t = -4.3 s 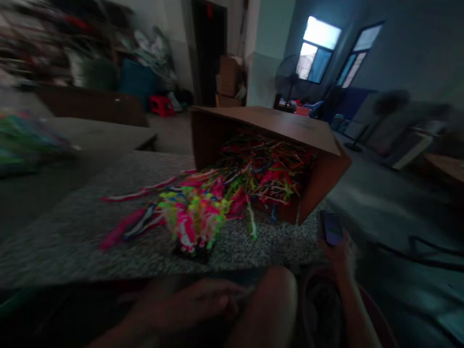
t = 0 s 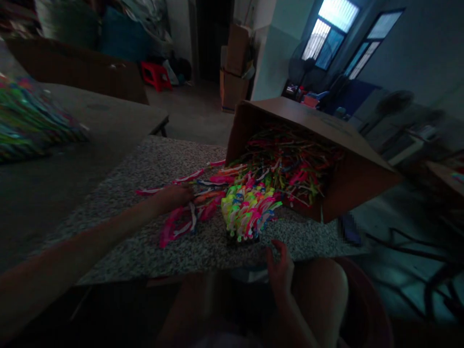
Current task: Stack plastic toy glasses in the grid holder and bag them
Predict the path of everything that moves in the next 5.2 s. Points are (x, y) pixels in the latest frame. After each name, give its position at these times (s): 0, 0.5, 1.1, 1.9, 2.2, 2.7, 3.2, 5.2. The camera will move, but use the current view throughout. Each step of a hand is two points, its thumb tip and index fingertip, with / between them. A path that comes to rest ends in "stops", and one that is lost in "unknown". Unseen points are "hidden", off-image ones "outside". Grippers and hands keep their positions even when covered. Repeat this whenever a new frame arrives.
blue toy glasses: hidden (111, 195) (168, 236) (233, 228) (231, 224) (233, 221) (232, 225) hidden
pink toy glasses: (172, 226) (176, 229) (228, 257) (273, 222) (269, 214) (267, 215) (274, 219) (274, 219)
right hand: (272, 250)/(275, 245) (183, 214)/(175, 213) (221, 271)/(226, 257) (266, 237)/(269, 227) (264, 235)/(266, 227) (264, 236)/(266, 226) (266, 245)/(266, 236) (293, 285)/(299, 295)

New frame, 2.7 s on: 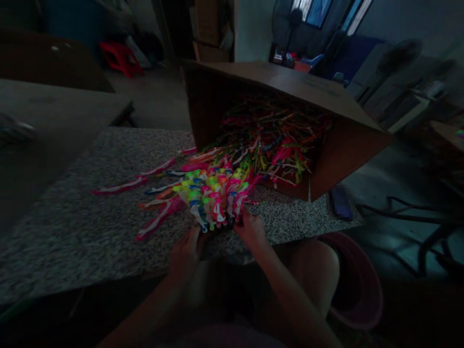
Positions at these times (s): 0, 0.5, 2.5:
left hand: (206, 236)/(204, 235) (202, 247)/(196, 238) (241, 286)/(238, 270)
right hand: (239, 225)/(241, 215) (236, 235)/(237, 226) (270, 271)/(277, 280)

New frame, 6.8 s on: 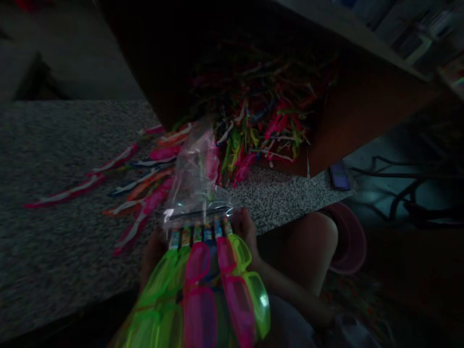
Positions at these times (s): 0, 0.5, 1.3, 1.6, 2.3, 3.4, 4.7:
clear plastic bag: hidden hidden (193, 190) (175, 202) (166, 215) (185, 180) (195, 185)
yellow toy glasses: hidden hidden (181, 283) (167, 292) (128, 340) (175, 209) hidden

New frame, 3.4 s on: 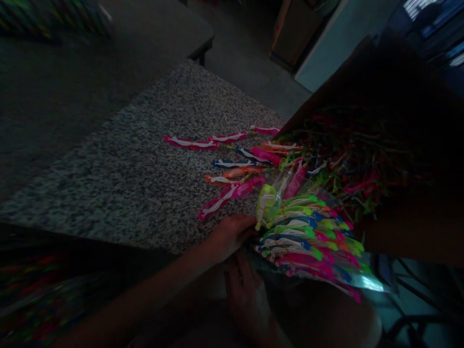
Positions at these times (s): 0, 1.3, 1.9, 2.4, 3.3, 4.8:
grid holder with stacked toy glasses: (308, 242) (308, 242) (308, 242) (310, 234) (320, 226) (297, 213)
clear plastic bag: (290, 189) (290, 195) (301, 195) (315, 196) (335, 193) (317, 192)
left hand: (255, 230)/(257, 231) (268, 236)/(268, 233) (258, 231)/(251, 220) (288, 226)/(276, 217) (295, 214)/(285, 207) unknown
right hand: (234, 276)/(228, 257) (303, 264)/(294, 261) (321, 266)/(313, 255) (321, 263)/(312, 255) (333, 248)/(322, 251) (292, 251)/(290, 249)

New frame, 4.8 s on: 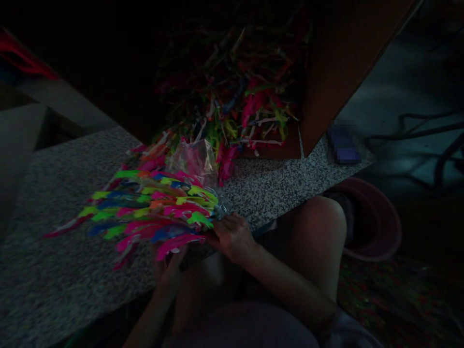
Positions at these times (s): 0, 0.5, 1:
grid holder with stacked toy glasses: (160, 213) (164, 210) (173, 209)
clear plastic bag: (194, 166) (193, 166) (182, 167)
right hand: (203, 237)/(211, 232) (209, 239)/(215, 234) (223, 206)/(219, 206)

